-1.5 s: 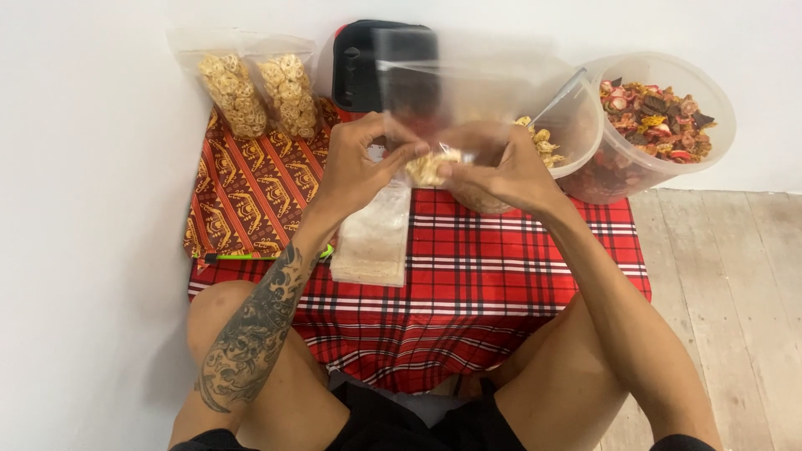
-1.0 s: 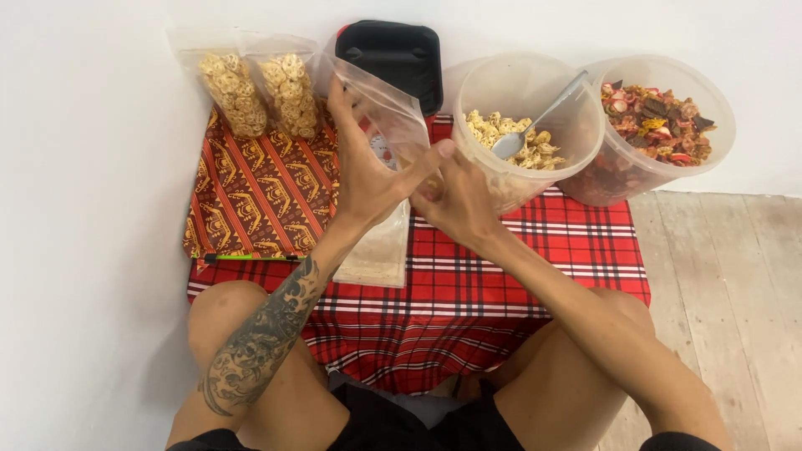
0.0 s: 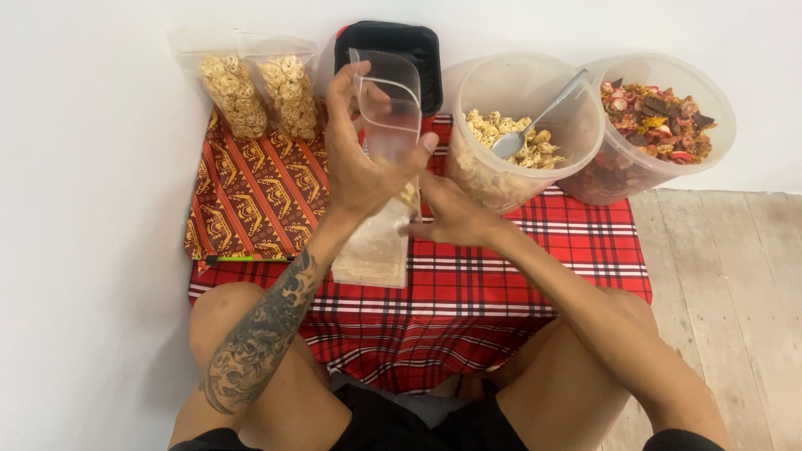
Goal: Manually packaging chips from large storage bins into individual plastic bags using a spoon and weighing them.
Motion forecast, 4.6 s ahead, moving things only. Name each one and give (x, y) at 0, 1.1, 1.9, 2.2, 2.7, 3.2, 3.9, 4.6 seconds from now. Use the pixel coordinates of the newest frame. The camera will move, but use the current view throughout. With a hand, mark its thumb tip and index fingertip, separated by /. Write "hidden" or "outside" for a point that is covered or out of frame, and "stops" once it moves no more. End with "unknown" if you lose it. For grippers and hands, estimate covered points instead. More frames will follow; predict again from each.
clear zip bag with a few chips: (388, 125) (416, 146) (429, 159) stops
metal spoon: (539, 118) (543, 129) (581, 109) (567, 128) (569, 125) (561, 118) (561, 119) (557, 105)
left hand: (428, 138)/(366, 63) (433, 183)/(425, 92) (450, 198)/(448, 109) (447, 194)/(443, 106) (442, 194)/(439, 109) (440, 197)/(439, 111) (444, 196)/(434, 110) (451, 194)/(434, 111)
right hand: (408, 233)/(400, 181) (539, 118)/(541, 114) (573, 97)/(567, 105) (555, 106)/(564, 122) (562, 110)/(562, 133) (567, 91)/(558, 106) (573, 93)/(561, 105) (582, 72)/(570, 78)

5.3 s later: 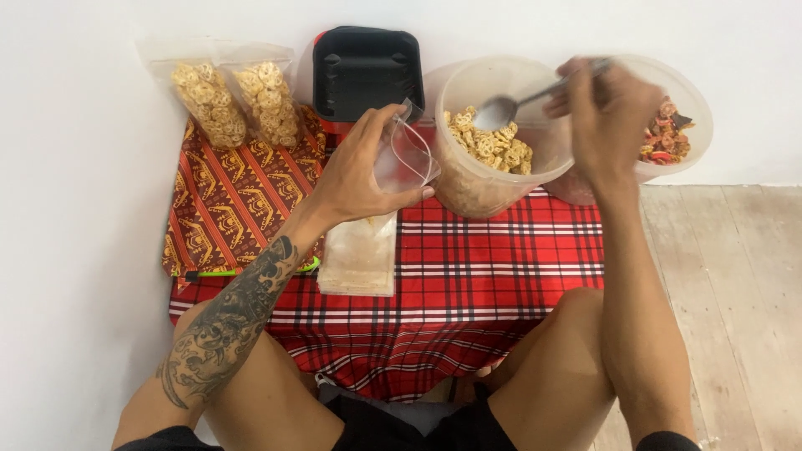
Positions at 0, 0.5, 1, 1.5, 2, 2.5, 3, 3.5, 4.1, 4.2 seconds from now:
metal spoon: (539, 95) (503, 122) (520, 118) (497, 121) (527, 112) (454, 132) (543, 80) (507, 103) (504, 117) (500, 124)
right hand: (574, 59)/(560, 72) (523, 97)/(513, 111) (555, 90)/(543, 97) (511, 97)/(505, 110) (560, 85)/(548, 93) (473, 105)/(467, 110) (581, 53)/(567, 57) (523, 86)/(519, 84) (527, 92)/(517, 102) (519, 101)/(511, 113)

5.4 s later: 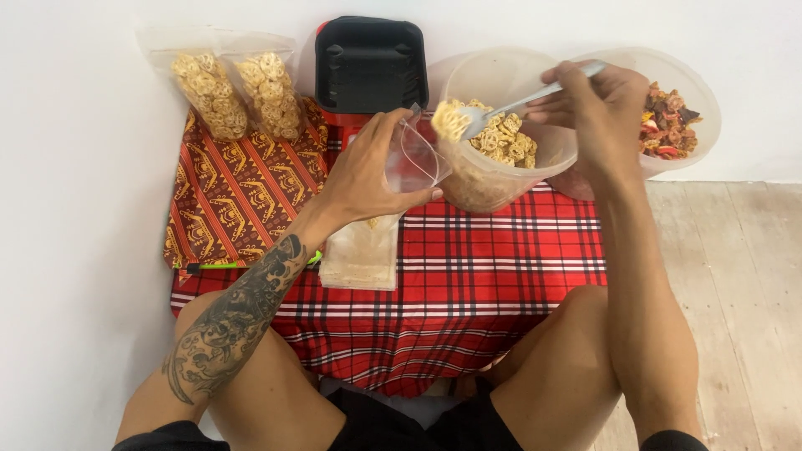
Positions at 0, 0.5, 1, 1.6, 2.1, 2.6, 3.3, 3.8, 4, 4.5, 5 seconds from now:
metal spoon: (526, 99) (442, 123) (510, 131) (521, 123) (536, 110) (472, 120) (507, 124) (519, 122) (525, 117) (533, 116) (548, 95)
right hand: (558, 71)/(546, 77) (462, 103)/(454, 98) (530, 97)/(523, 106) (548, 92)/(537, 104) (567, 84)/(555, 91) (499, 85)/(489, 88) (521, 94)/(515, 104) (543, 93)/(535, 105) (551, 88)/(540, 101) (562, 86)/(550, 99) (587, 65)/(572, 75)

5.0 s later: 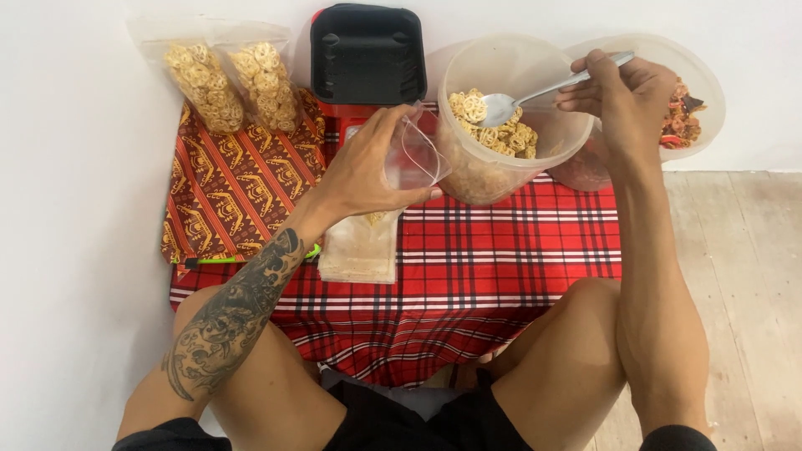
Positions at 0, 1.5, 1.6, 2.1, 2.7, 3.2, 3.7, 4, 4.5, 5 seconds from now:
metal spoon: (551, 86) (514, 117) (520, 117) (513, 113) (529, 105) (527, 92) (523, 77) (517, 117) (502, 119) (497, 128)
right hand: (592, 55)/(576, 65) (526, 90)/(521, 101) (536, 86)/(532, 97) (530, 85)/(522, 102) (558, 75)/(545, 84) (568, 53)/(555, 61) (559, 39)/(546, 45) (530, 89)/(528, 100) (505, 98)/(502, 113) (507, 101)/(504, 112)

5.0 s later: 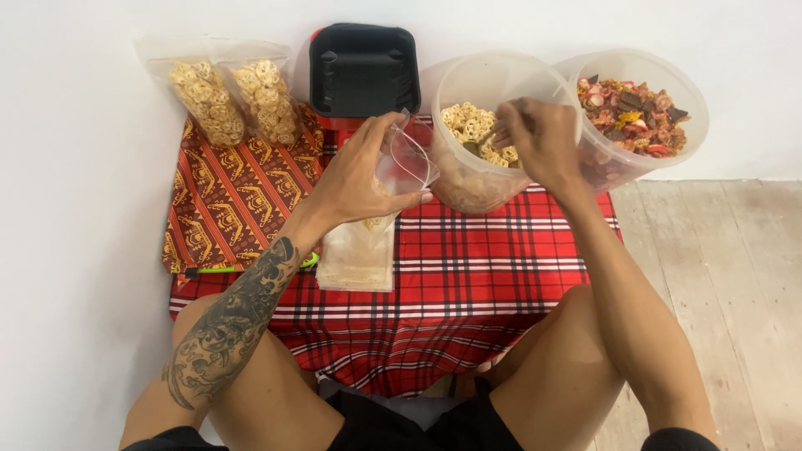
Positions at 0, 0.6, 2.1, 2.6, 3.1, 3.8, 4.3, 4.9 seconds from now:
metal spoon: (489, 135) (509, 117) (518, 106) (495, 128) (505, 124) (538, 95) (448, 110) (527, 126)
right hand: (498, 109)/(495, 120) (532, 89)/(522, 103) (542, 70)/(535, 83) (510, 103)/(504, 108) (515, 102)/(508, 116) (576, 66)/(562, 79) (486, 85)/(474, 105) (544, 106)/(547, 100)

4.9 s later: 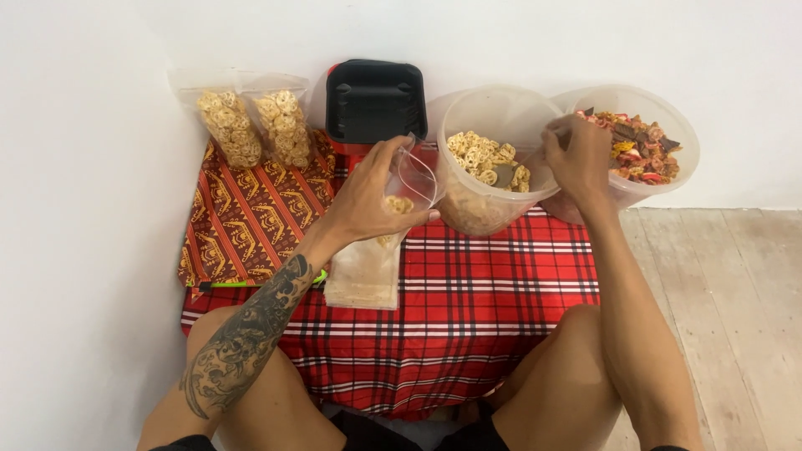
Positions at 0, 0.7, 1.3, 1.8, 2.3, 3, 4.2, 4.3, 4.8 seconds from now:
clear zip bag with a few chips: (406, 188) (412, 164) (418, 172) (424, 167) (420, 119) (441, 107) (439, 96) (430, 97) (416, 141)
metal spoon: (529, 154) (545, 149) stops
left hand: (434, 217)/(412, 138) (438, 194)/(403, 114) (387, 135)/(393, 137) (387, 131)/(392, 129) (388, 149)/(392, 147) (400, 165)/(403, 164) (390, 162)/(393, 154) (400, 168)/(395, 133) (425, 178)/(421, 167)
right hand: (545, 135)/(548, 130) (452, 162)/(448, 156) (460, 148)/(461, 142) (470, 135)/(472, 134) (450, 185)/(449, 165) (458, 168)/(459, 155) (459, 174)/(458, 168) (457, 177)/(455, 171) (427, 188)/(437, 178)

